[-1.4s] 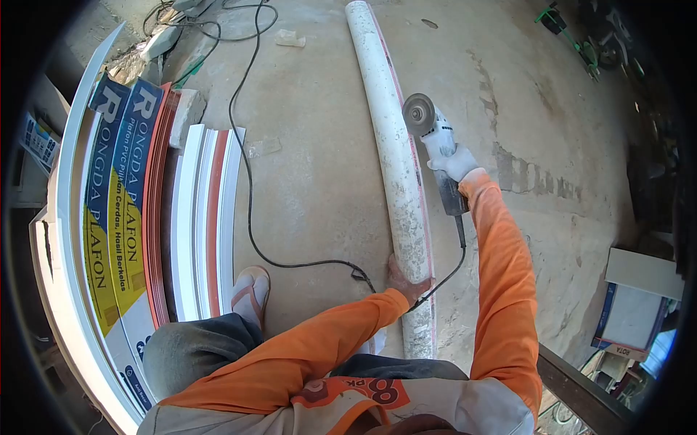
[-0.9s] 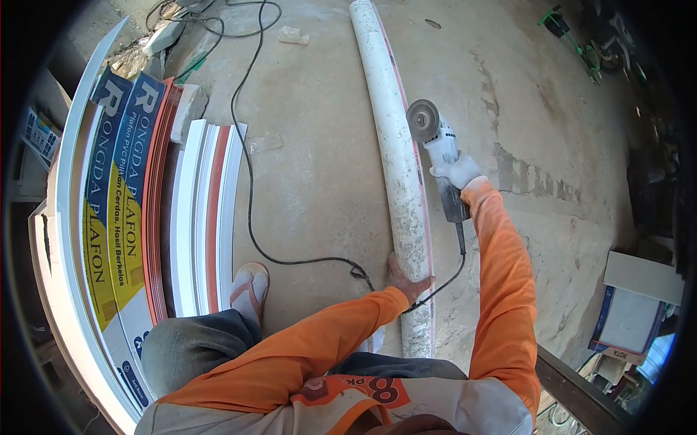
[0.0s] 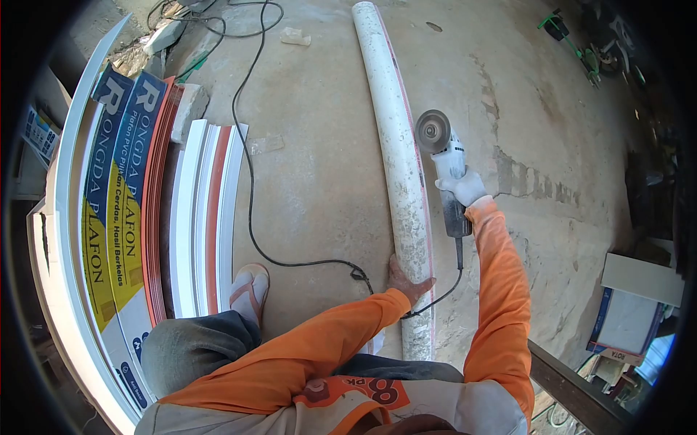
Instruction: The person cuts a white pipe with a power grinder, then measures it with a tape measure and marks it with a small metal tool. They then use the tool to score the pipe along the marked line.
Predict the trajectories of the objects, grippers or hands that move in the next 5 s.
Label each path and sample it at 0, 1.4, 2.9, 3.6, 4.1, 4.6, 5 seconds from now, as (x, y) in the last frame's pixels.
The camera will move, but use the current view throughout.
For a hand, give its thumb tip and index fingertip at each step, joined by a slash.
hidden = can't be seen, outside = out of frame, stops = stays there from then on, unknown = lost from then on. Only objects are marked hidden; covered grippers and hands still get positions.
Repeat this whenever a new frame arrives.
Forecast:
corded angle grinder: (448, 162) (447, 177) (444, 168) (463, 157) (499, 191) (446, 164) (445, 163)
right hand: (440, 179)/(454, 171) (437, 194)/(453, 184) (435, 184)/(447, 174) (449, 170)/(464, 162) (487, 195)/(497, 187) (436, 178)/(451, 167) (436, 181)/(454, 168)

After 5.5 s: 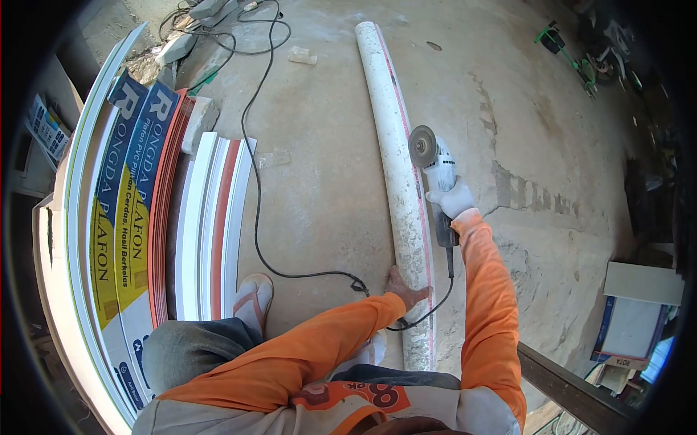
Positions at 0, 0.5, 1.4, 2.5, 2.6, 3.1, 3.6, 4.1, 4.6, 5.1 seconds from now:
corded angle grinder: (439, 175) (438, 171) (475, 160) (471, 202) (475, 203) (480, 217) (487, 218) (493, 222) (497, 238) (486, 245)
left hand: (428, 288)/(394, 264) (428, 289)/(395, 266) (427, 289)/(392, 265) (424, 291)/(402, 265) (424, 291)/(402, 264) (427, 292)/(409, 267) (426, 289)/(404, 264) (428, 289)/(405, 263) (424, 288)/(403, 265) (413, 275)/(390, 263)
right hand: (430, 191)/(447, 180) (429, 186)/(446, 175) (460, 170)/(474, 164) (459, 214)/(474, 206) (463, 214)/(476, 207) (469, 226)/(483, 223) (475, 224)/(489, 218) (485, 224)/(494, 218) (491, 241)/(492, 233) (483, 248)/(481, 240)

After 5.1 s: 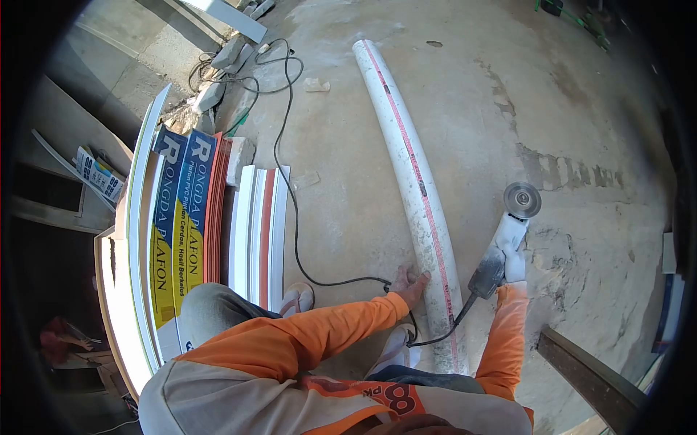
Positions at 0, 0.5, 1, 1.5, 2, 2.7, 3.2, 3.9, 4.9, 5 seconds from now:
corded angle grinder: (507, 234) (475, 225) (375, 202) (340, 185) (346, 168) stops
long white pipe with red stripe: (445, 315) (448, 341) stops
left hand: (430, 273)/(412, 264) (462, 287)/(457, 267) (375, 264)/(366, 228) (348, 228)/(340, 208) (358, 189)/(337, 184) (356, 196)/(336, 184) (353, 190)/(337, 181) (335, 186)/(331, 180) (304, 177)/(303, 155) (306, 180)/(308, 156)
right hand: (502, 237)/(504, 230) (464, 235)/(467, 224) (355, 222)/(366, 204) (350, 228)/(366, 214) (459, 228)/(460, 219) (460, 227)/(463, 220) (454, 237)/(473, 220) (461, 267)/(475, 249) (568, 263)/(563, 257) (579, 260)/(573, 254)

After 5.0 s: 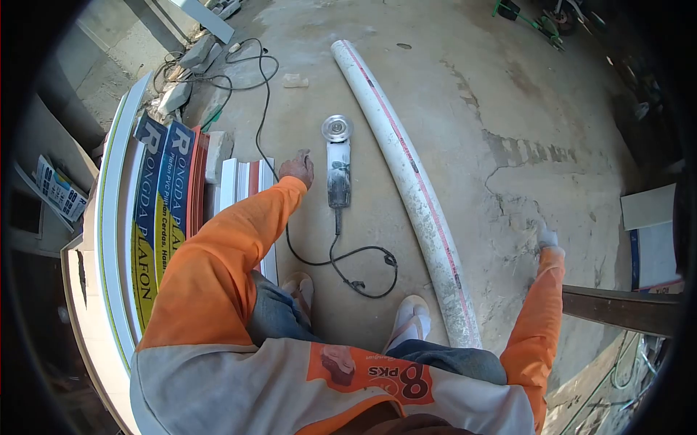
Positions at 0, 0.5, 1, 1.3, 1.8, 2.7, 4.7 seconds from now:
left hand: (308, 166)/(308, 143) (388, 150)/(394, 123) (177, 255)/(190, 242) (142, 269)/(166, 242) unknown
right hand: (555, 212)/(548, 211) (496, 204)/(504, 198) outside unknown

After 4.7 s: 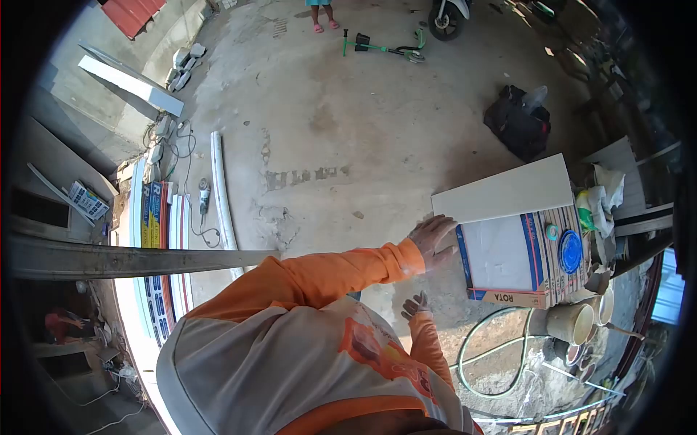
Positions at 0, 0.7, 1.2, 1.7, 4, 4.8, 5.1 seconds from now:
left hand: (446, 254)/(450, 227) (384, 53)/(396, 68) (349, 131)/(342, 135) (321, 149)/(300, 147) (340, 168)/(332, 158) (358, 150)/(353, 150) (368, 165)/(364, 163)
right hand: (424, 293)/(416, 297) (393, 159)/(399, 145) (410, 4)/(410, 1) (402, 138)/(403, 134) (463, 217)/(463, 221) (503, 238)/(506, 239) (553, 217)/(562, 226)

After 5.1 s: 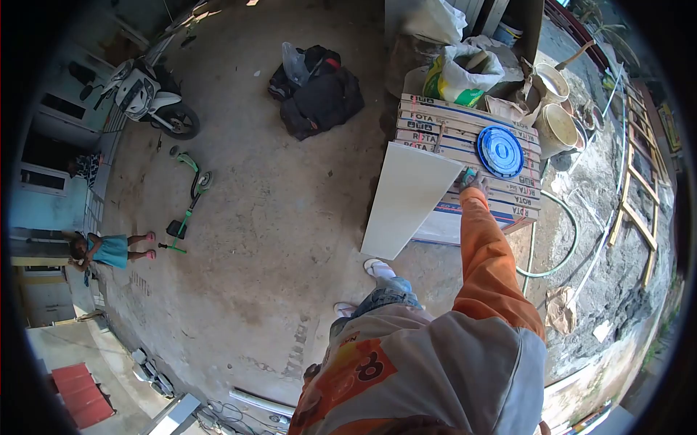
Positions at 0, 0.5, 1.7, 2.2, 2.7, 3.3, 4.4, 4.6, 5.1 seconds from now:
teal and pink tape measure: (468, 176) (467, 193) hidden (321, 393) (330, 381) (317, 387) (190, 372) (189, 384) (185, 395)
thin dark metal tool: (439, 140) (439, 140) (439, 140) hidden hidden hidden (162, 369) (152, 378) (168, 406)
left hand: (318, 360)/(314, 357) (314, 336)/(309, 332) (344, 381)/(346, 386) (311, 380)/(314, 379) (312, 370)/(315, 371) (300, 388)/(300, 385) (181, 380)/(184, 379) (183, 390)/(185, 388) (181, 400)/(181, 397)
right hand: (460, 183)/(476, 170) (459, 188)/(473, 185) (464, 224)/(467, 226) (435, 158)/(430, 147) (437, 161)/(445, 152) (358, 256)/(366, 252) (169, 373)/(168, 369) (160, 382)/(159, 377) (174, 408)/(172, 405)

